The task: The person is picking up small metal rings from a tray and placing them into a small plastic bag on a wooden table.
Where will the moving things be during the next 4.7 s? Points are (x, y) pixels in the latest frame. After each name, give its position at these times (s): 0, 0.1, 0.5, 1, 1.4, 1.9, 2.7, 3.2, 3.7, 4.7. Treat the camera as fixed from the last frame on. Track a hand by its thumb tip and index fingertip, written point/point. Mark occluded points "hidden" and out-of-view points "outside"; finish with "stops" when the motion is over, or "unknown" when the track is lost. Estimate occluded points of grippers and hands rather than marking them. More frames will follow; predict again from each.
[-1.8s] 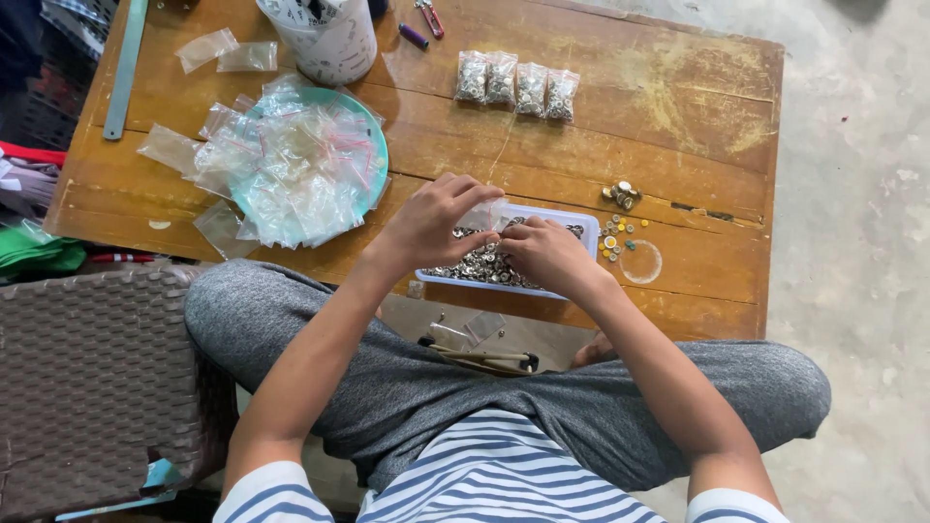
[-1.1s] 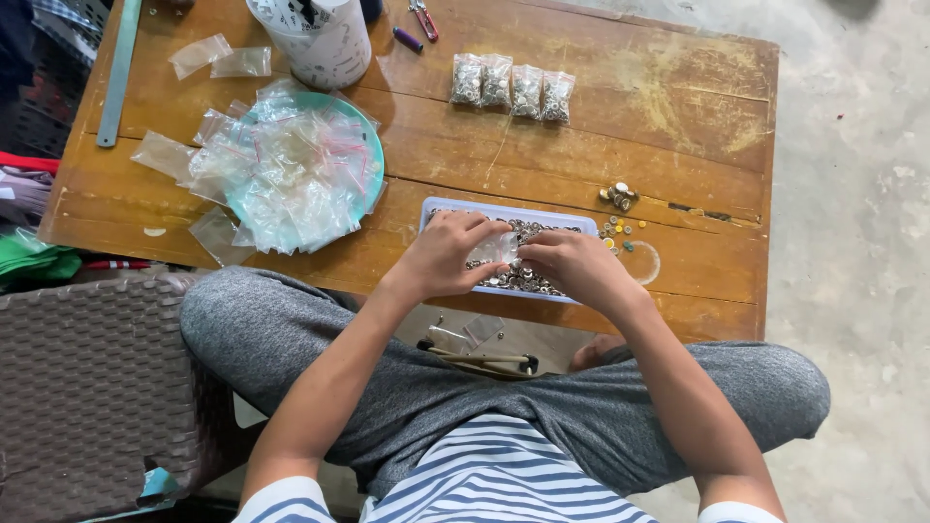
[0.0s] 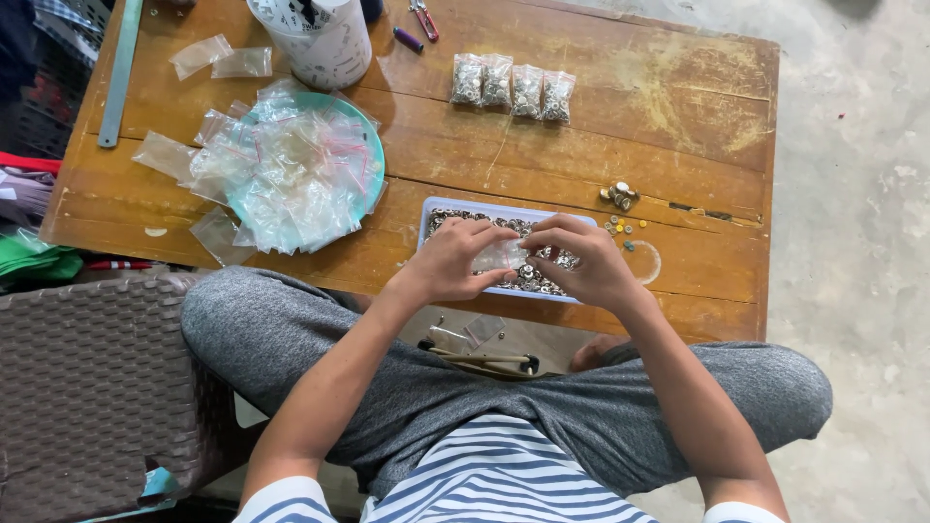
small clear plastic bag: (498, 256) (498, 257) (499, 260) (500, 260) (499, 237) (499, 239) (500, 242) (501, 243) (501, 247) (501, 236)
left hand: (513, 278)/(520, 238) (515, 280)/(523, 239) (521, 280)/(527, 242) (523, 281)/(533, 240) (520, 257)/(522, 214) (524, 260)/(523, 212) (518, 265)/(521, 217) (518, 267)/(522, 221) (520, 269)/(522, 223) (520, 248)/(522, 222)
right hand: (529, 258)/(522, 249) (529, 260)/(523, 246) (529, 260)/(525, 246) (531, 257)/(525, 244) (544, 249)/(531, 231) (525, 268)/(521, 263) (543, 249)/(529, 244) (536, 269)/(533, 263) (542, 267)/(536, 259) (561, 236)/(546, 223)

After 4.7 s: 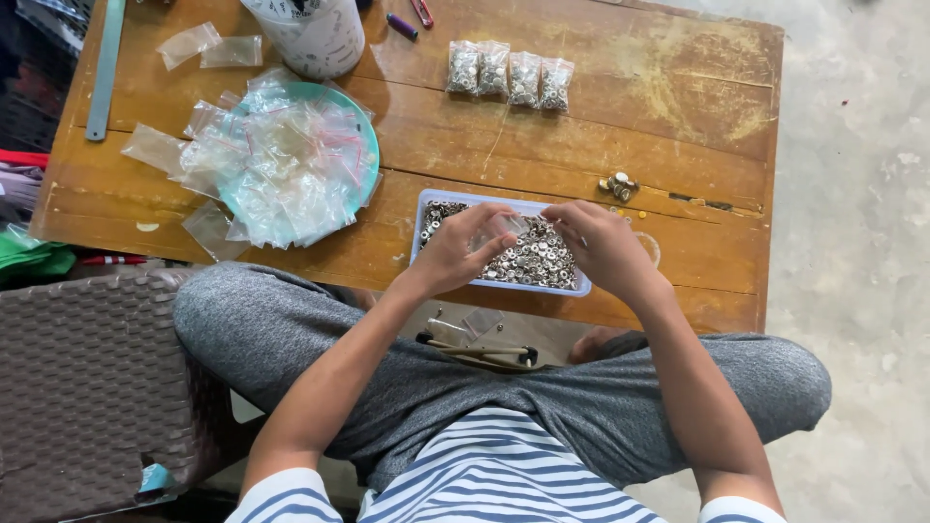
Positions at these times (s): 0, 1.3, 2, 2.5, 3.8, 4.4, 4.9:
small clear plastic bag: (498, 230) (499, 237) (491, 228) (492, 232) (497, 235) (502, 245) (486, 211)
left hand: (517, 241)/(519, 215) (517, 252)/(516, 213) (515, 241)/(512, 204) (514, 249)/(512, 211) (521, 246)/(519, 213) (522, 261)/(522, 224) (508, 215)/(505, 189)
right hand: (559, 229)/(544, 215) (531, 233)/(524, 226) (523, 257)/(519, 249) (536, 246)/(532, 238) (534, 251)/(530, 241) (532, 235)/(523, 227) (520, 252)/(514, 238)

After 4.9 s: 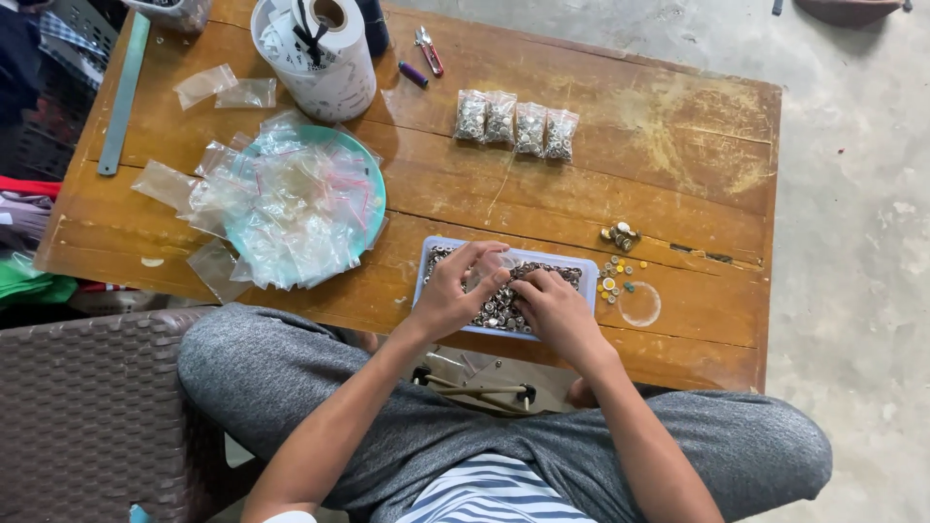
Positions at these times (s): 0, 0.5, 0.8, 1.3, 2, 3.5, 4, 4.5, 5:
small clear plastic bag: (490, 269) (499, 280) (501, 286) (495, 280) (500, 282) (501, 282) (485, 278) (489, 277) (493, 279)
left hand: (511, 275)/(509, 247) (517, 294)/(520, 261) (521, 300)/(521, 265) (517, 288)/(517, 266) (522, 297)/(521, 261) (516, 297)/(516, 264) (511, 284)/(509, 257) stops
right hand: (521, 302)/(515, 288) (539, 285)/(528, 269) (531, 287)/(522, 281) (548, 283)/(541, 269) (537, 285)/(527, 279) (535, 279)/(532, 270) (508, 303)/(510, 287) (527, 296)/(522, 287) (536, 295)/(526, 283)

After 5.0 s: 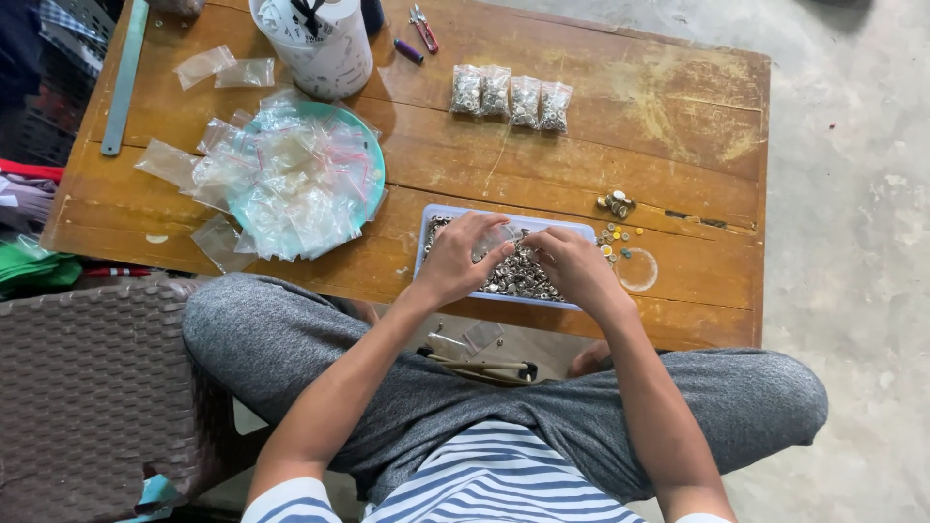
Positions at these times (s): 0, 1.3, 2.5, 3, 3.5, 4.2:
small clear plastic bag: (494, 240) (506, 255) (528, 255) (531, 263) (529, 261) (503, 257)
left hand: (512, 249)/(510, 220) (526, 267)/(524, 234) (525, 276)/(525, 264) (526, 281)/(538, 262) (522, 273)/(532, 252) (522, 272)/(523, 241)
right hand: (536, 258)/(526, 247) (532, 247)/(522, 238) (544, 252)/(539, 248) (547, 252)/(545, 251) (549, 256)/(545, 251) (528, 262)/(517, 246)

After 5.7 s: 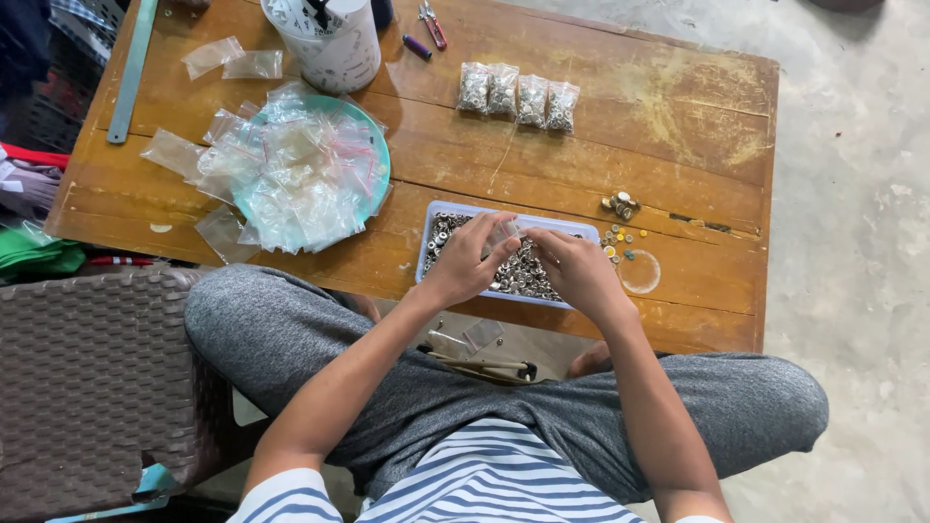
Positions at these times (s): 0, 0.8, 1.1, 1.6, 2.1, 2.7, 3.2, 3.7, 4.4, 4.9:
small clear plastic bag: (501, 235) (503, 239) (507, 248) stops
left hand: (520, 240)/(517, 217) (521, 245)/(518, 222) (524, 255)/(522, 238) (526, 263)/(526, 245) (527, 263)/(526, 243) (526, 265)/(521, 242) (524, 265)/(518, 242) stops
right hand: (538, 253)/(522, 239) (543, 240)/(537, 235) (533, 243)/(531, 240) (536, 245)/(537, 236) (529, 273)/(528, 269) (535, 252)/(531, 245) (533, 261)/(527, 243) (504, 279)/(504, 269) (542, 255)/(531, 251) (549, 250)/(537, 243)

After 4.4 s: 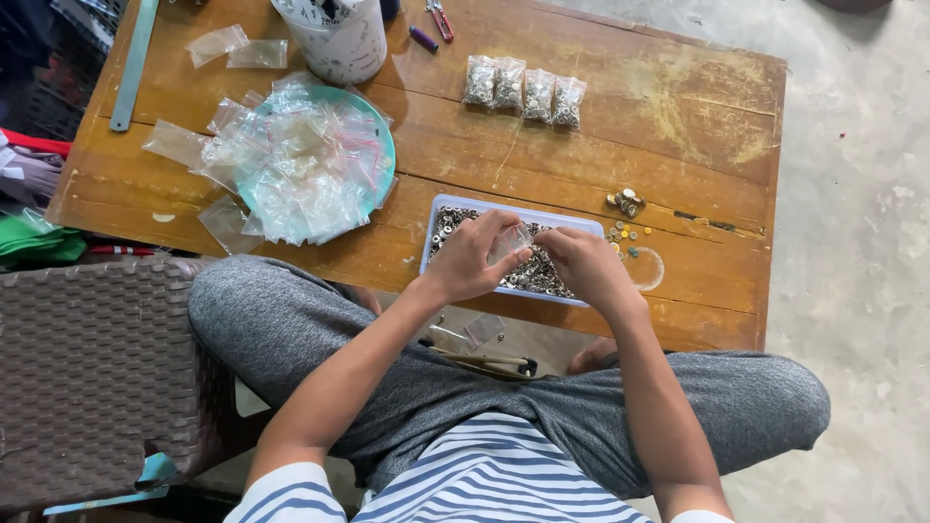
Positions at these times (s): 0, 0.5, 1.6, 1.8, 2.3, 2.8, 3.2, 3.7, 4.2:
small clear plastic bag: (510, 243) (509, 244) (514, 254) (515, 253) (522, 243) (534, 253) stops
left hand: (528, 254)/(521, 229) (529, 255)/(521, 231) (533, 263)/(530, 239) (535, 263)/(529, 235) (533, 277)/(535, 217) (536, 283)/(536, 261) stops
right hand: (548, 249)/(537, 245) (555, 244)/(543, 237) (546, 242)/(533, 243) (538, 244)/(533, 239) (540, 250)/(536, 242) (553, 252)/(554, 249) stops

